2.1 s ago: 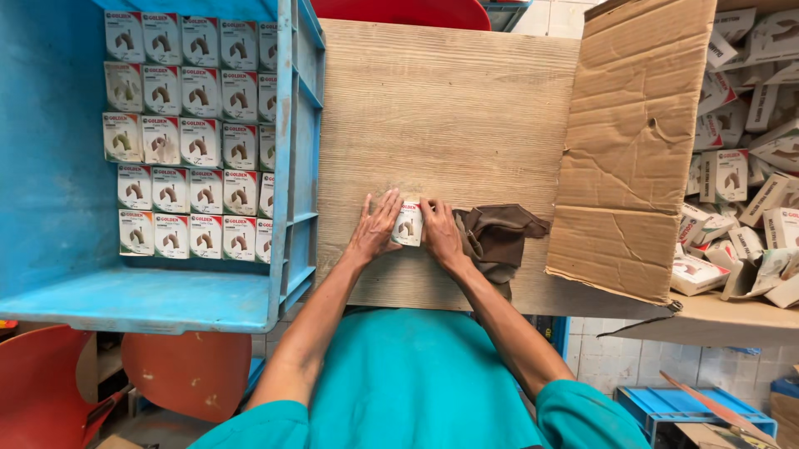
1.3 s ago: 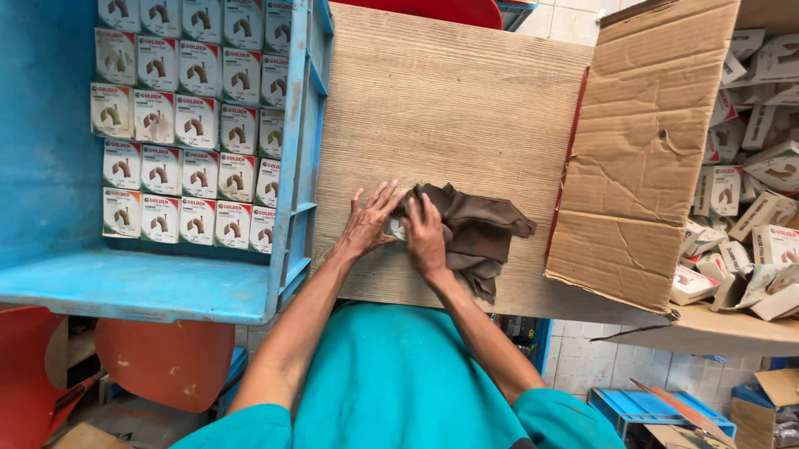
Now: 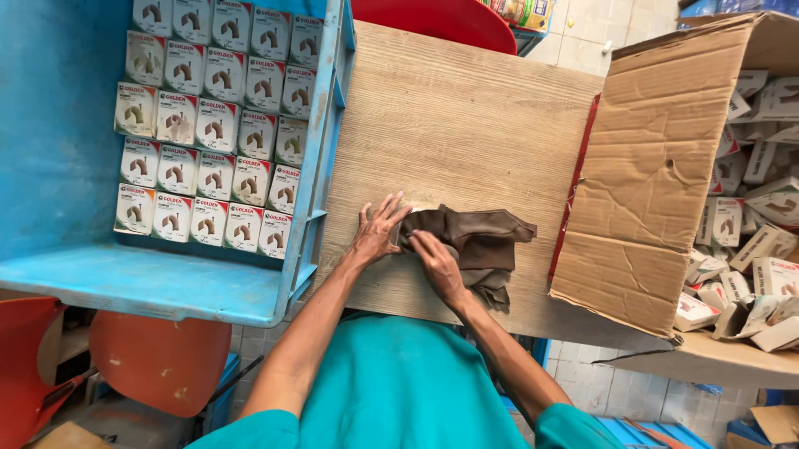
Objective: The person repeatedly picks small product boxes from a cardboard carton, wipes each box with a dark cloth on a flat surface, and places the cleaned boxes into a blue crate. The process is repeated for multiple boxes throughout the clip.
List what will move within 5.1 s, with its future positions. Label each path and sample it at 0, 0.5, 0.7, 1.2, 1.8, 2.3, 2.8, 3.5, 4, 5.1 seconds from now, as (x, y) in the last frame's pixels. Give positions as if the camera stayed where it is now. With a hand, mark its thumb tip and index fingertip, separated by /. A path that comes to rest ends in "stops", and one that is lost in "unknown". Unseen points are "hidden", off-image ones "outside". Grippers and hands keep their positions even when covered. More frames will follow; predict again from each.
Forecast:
dark brown cloth: (472, 246) (506, 251) (485, 243) (484, 244) (494, 244) (505, 246) (499, 248) (495, 249) (492, 248) (484, 249)
small white product box: (413, 222) (415, 229) (411, 231) (410, 226) (416, 230) (424, 230) (418, 226) (419, 233) (421, 232) (404, 237)
left hand: (400, 254)/(412, 206) (401, 256)/(412, 205) (401, 256)/(412, 205) (399, 254)/(412, 205) (401, 254)/(413, 205) (417, 258)/(437, 211) (416, 250)/(418, 198) (417, 259)/(426, 209) (417, 259)/(426, 209) (399, 263)/(408, 212)
right hand: (421, 250)/(410, 238) (463, 238)/(460, 222) (429, 232)/(427, 209) (424, 256)/(406, 239) (458, 269)/(441, 245) (437, 247)/(461, 225) (445, 251)/(448, 234) (435, 246)/(434, 219) (439, 266)/(431, 237) (401, 256)/(404, 240)

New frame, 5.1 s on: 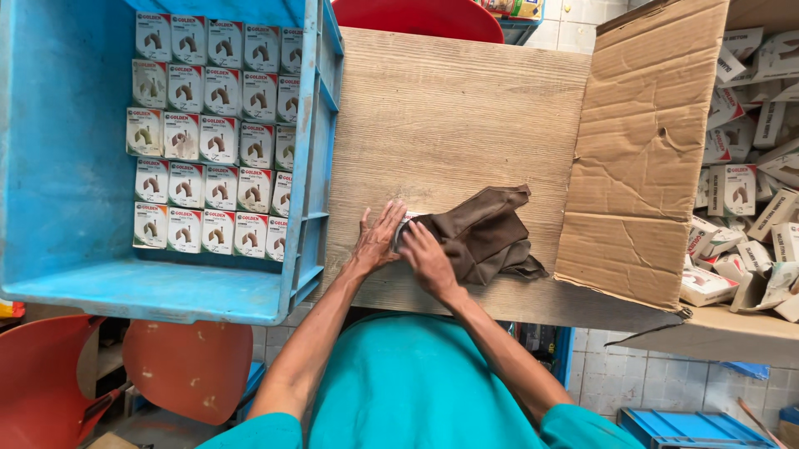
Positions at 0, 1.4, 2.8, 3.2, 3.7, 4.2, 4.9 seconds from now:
small white product box: (404, 232) (408, 230) (414, 226) (420, 227) (415, 218) (231, 171) (245, 147)
left hand: (401, 259)/(406, 208) (401, 255)/(407, 206) (418, 251)/(417, 201) (413, 256)/(418, 198) (400, 247)/(407, 190) (229, 214)/(199, 128) (237, 174)/(230, 121)
right hand: (400, 250)/(402, 234) (422, 242)/(410, 221) (425, 228)/(424, 210) (433, 255)/(442, 228) (427, 247)/(429, 191) (257, 210)/(224, 126) (257, 160)/(254, 126)

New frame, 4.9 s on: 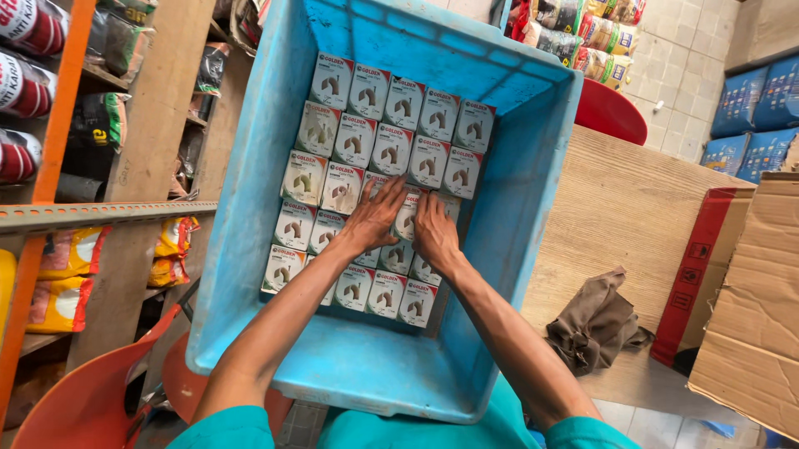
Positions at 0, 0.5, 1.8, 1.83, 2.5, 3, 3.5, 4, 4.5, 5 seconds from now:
small white product box: hidden hidden outside outside outside outside (699, 334) (540, 306) stops
left hand: (394, 239)/(408, 190) (419, 229)/(423, 183) outside outside outside outside (654, 354)/(710, 301) (520, 327)/(537, 284) stops
right hand: (414, 226)/(425, 196) (463, 232)/(455, 179) outside outside outside outside (685, 364)/(734, 311) (557, 336)/(576, 301) (585, 316)/(595, 307) (562, 331)/(559, 314)

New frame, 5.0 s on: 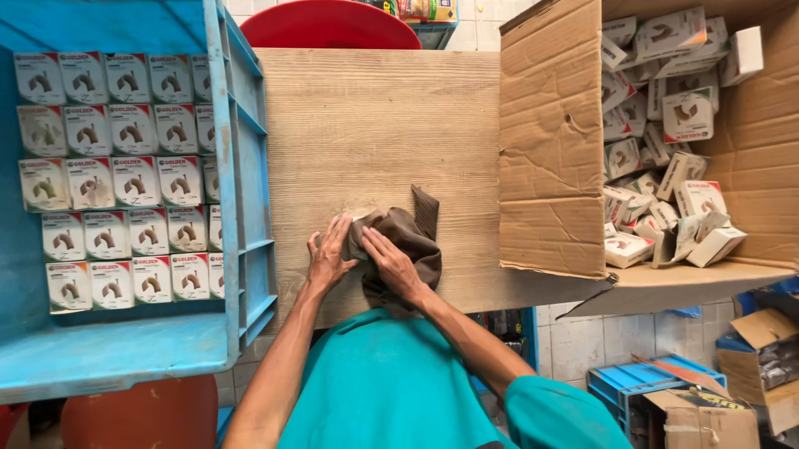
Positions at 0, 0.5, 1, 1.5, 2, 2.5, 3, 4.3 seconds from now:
small white product box: (356, 237) (354, 235) (359, 233) (357, 238) (368, 238) (375, 239) (366, 237) (354, 244)
left hand: (355, 266)/(350, 219) (357, 264)/(350, 218) (354, 265)/(348, 217) (356, 266)/(349, 218) (371, 271)/(364, 213) (373, 264)/(372, 215) (372, 258)/(363, 213) (352, 268)/(332, 222)
right hand: (373, 252)/(361, 236) (360, 247)/(352, 232) (376, 257)/(361, 247) (370, 245)/(357, 229) (419, 241)/(418, 229) (394, 228)/(396, 214) (379, 237)/(371, 221) (398, 251)/(391, 237)

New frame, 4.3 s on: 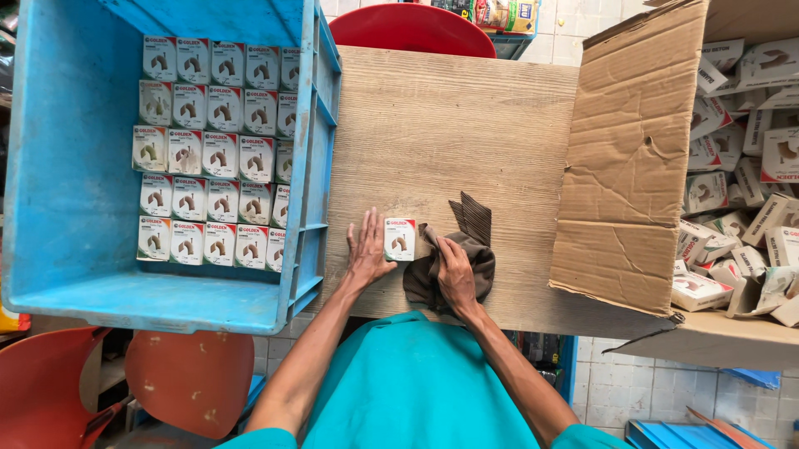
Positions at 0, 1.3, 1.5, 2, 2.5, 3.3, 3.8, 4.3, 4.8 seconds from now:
dark brown cloth: (453, 262) (449, 259) (449, 258) (450, 258) (465, 258) (458, 255) (460, 261) (477, 262) (477, 262)
small white product box: (399, 239) (410, 240) (402, 242) (411, 238) (420, 240) (416, 233) (424, 231) (419, 233) (416, 213)
left hand: (394, 263)/(382, 215) (401, 266)/(403, 213) (403, 262)/(402, 214) (404, 265)/(402, 212) (414, 262)/(425, 216) (421, 256)/(418, 211) (422, 255)/(424, 207) (407, 259)/(408, 210) (409, 250)/(405, 181)
right hand: (442, 252)/(437, 237) (431, 267)/(413, 250) (415, 257)/(401, 237) (430, 267)/(413, 254) (460, 249)/(454, 237) (431, 248)/(423, 225) (454, 282)/(441, 261) (429, 258)/(428, 210) (433, 250)/(434, 177)

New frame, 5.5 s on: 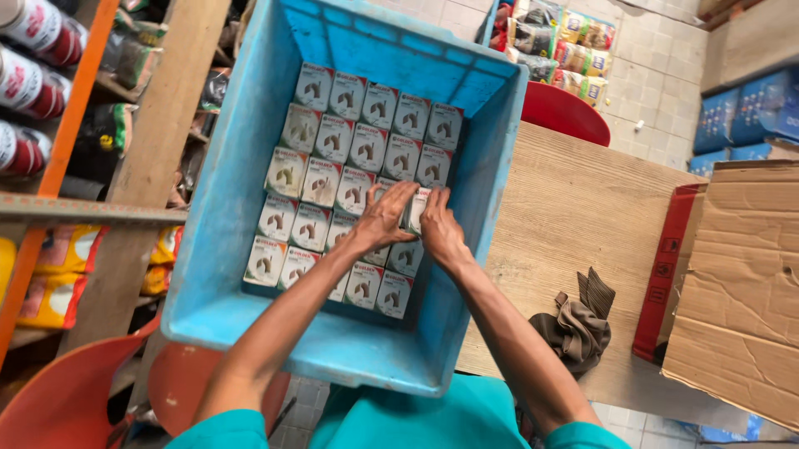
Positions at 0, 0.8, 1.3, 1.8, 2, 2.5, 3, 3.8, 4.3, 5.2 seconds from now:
small white product box: (422, 210) (426, 203) (442, 212) stops
small white product box: hidden hidden hidden (738, 299) (738, 299) (736, 299) (767, 308) (794, 336) (572, 297) (518, 296)
left hand: (417, 239)/(419, 183) (411, 232)/(418, 177) (517, 259)/(527, 211) outside outside (758, 301)/(772, 287) (775, 309)/outside (795, 347)/outside (569, 347)/(586, 273) (513, 324)/(522, 277)
right hand: (433, 225)/(438, 189) (421, 221)/(438, 184) (526, 280)/(575, 235) outside outside (746, 328)/(776, 299) (773, 339)/outside outside (558, 332)/(605, 302) (528, 325)/(540, 308)

